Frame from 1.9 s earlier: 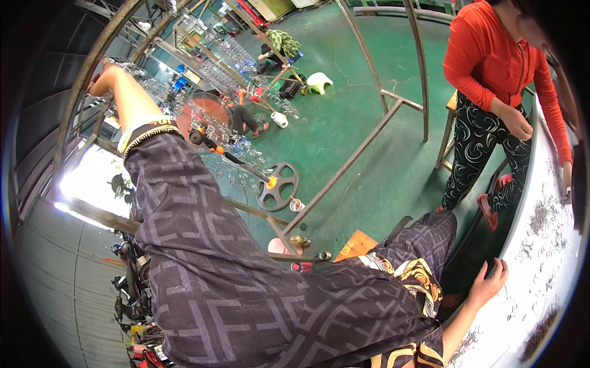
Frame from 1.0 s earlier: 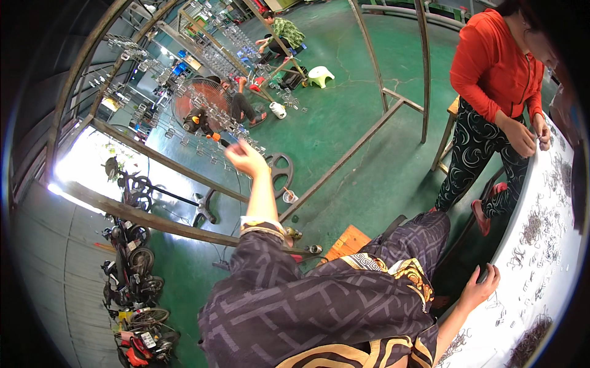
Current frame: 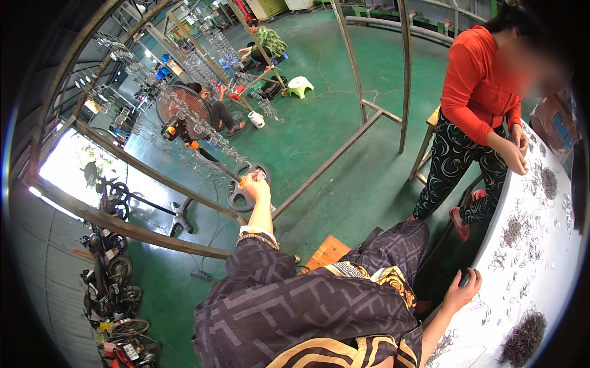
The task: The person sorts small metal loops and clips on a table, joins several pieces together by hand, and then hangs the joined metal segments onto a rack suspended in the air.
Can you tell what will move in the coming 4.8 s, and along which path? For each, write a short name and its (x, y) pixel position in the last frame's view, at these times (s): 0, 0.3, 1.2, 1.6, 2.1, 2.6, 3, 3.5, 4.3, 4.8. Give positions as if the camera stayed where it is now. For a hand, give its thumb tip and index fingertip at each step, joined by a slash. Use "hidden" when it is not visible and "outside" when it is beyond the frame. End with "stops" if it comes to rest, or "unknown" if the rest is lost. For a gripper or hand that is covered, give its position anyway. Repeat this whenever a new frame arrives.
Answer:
small bunch of joined hooks and buckles: hidden hidden hidden hidden (447, 269) (437, 289) (444, 303) (449, 303) (443, 307) (449, 306)
flat silver slotted buckle: hidden hidden hidden hidden hidden (481, 323) (463, 307) hidden hidden hidden
left hand: (260, 172)/(258, 173) (262, 171)/(251, 174) (319, 184)/(306, 179) (406, 189)/(401, 183) (445, 269)/(448, 265) (435, 290)/(438, 286) (442, 301)/(446, 297) (438, 301)/(447, 297) (474, 292)/(476, 292) (452, 302)/(452, 298)

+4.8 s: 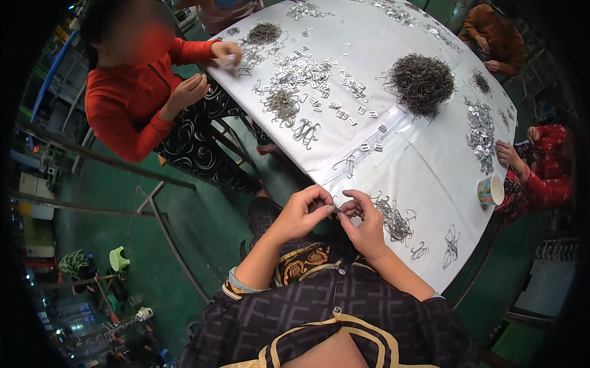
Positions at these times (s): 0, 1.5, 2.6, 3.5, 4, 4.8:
left hand: (331, 209)/(329, 206) (333, 216)/(333, 210) (332, 164)/(331, 162) (329, 203)/(331, 198) (322, 206)/(323, 202) (322, 204)/(324, 201)
right hand: (341, 213)/(346, 193) (345, 210)/(345, 208) (342, 214)/(345, 211) (339, 210)/(343, 203) (356, 175)/(359, 172) (449, 224)/(451, 222)

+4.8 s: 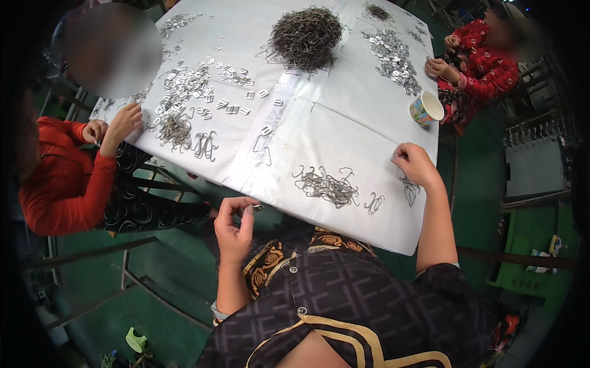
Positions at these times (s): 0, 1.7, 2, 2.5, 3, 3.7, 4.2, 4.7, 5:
small bunch of joined hooks and buckles: (256, 208) (264, 203) (267, 210) (273, 218) (268, 211) (256, 210) (252, 212) (242, 212) (244, 207)
handful of flat silver buckles: (235, 99) (235, 99) (235, 99) (235, 99) (235, 99) (235, 99) (235, 99) (230, 88) (218, 100)
left hand: (249, 208)/(250, 204) (261, 213)/(257, 208) (250, 197)/(249, 191) (276, 157)/(274, 154) (248, 194)/(247, 192) (248, 208)/(249, 206) (244, 212)/(244, 209) (237, 213)/(237, 211) (238, 208)/(238, 207)
right hand: (396, 162)/(398, 160) (270, 202)/(268, 196) (275, 211)/(272, 206) (279, 220)/(277, 215) (274, 211)/(273, 206) (281, 166)/(282, 148) (238, 142)/(250, 104) (215, 111)/(219, 72) (222, 112)/(215, 101)

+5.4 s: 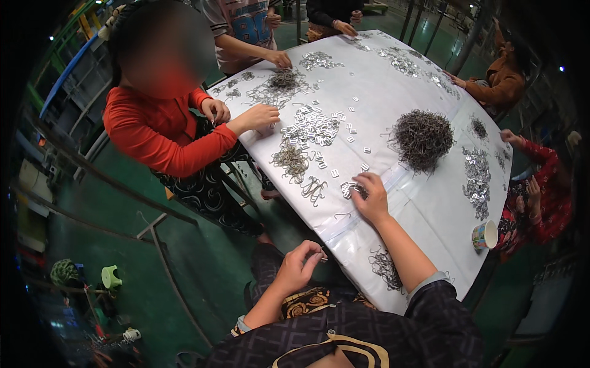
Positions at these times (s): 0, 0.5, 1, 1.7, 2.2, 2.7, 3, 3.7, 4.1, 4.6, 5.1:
small bunch of joined hooks and buckles: (324, 257) (324, 259) (329, 263) (330, 261) (332, 258) (338, 261) (341, 261) (335, 259) stops
handful of flat silver buckles: (351, 188) (351, 193) (364, 214) stops
flat silver slotted buckle: hidden hidden hidden hidden hidden hidden hidden hidden hidden (345, 239) (334, 257)
left hand: (319, 254)/(318, 252) (319, 258)/(319, 254) (325, 261)/(324, 258) (328, 261)/(326, 257) (324, 263)/(325, 256) (340, 220)/(340, 219) (337, 239)/(334, 237) (330, 258)/(327, 254) (329, 257)/(326, 254) (330, 259)/(327, 255) (327, 267)/(324, 262)
right hand: (352, 191)/(355, 179) (349, 185)/(350, 168) (362, 216)/(365, 205) (348, 229)/(347, 225) (340, 260)/(339, 257) (346, 261)/(347, 259) (348, 258)/(349, 257) (341, 261)/(343, 261) (359, 234)/(362, 227) (347, 243)/(348, 239) (338, 262)/(339, 257)

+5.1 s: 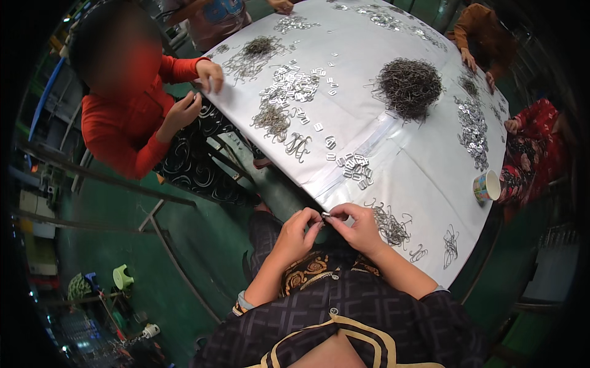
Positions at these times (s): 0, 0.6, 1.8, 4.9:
small bunch of joined hooks and buckles: (324, 217) (320, 228) hidden hidden
large tangled heap of wire hooks: (408, 87) (408, 87) (415, 102) (433, 147)
left hand: (320, 226)/(317, 221) (350, 166)/(353, 156) (422, 132)/(426, 104) (426, 118)/(439, 118)
right hand: (331, 219)/(331, 214) (324, 232)/(325, 228) (313, 238)/(314, 231) unknown

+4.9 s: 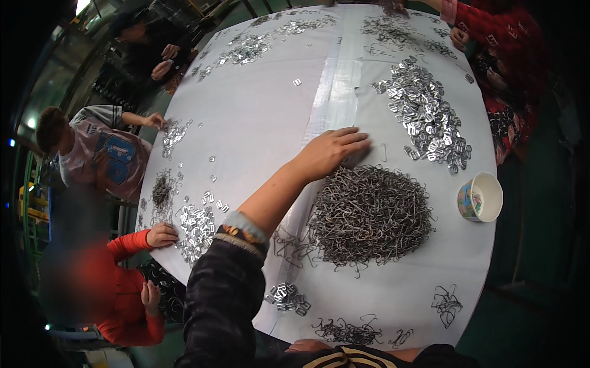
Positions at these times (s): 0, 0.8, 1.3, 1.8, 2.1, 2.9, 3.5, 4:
left hand: (349, 157)/(366, 142) (281, 108)/(290, 88) (291, 109)/(293, 108) (272, 150)/(274, 150) (259, 199)/(267, 197) (298, 256)/(299, 252) (276, 347)/(276, 343) (285, 347)/(285, 343)

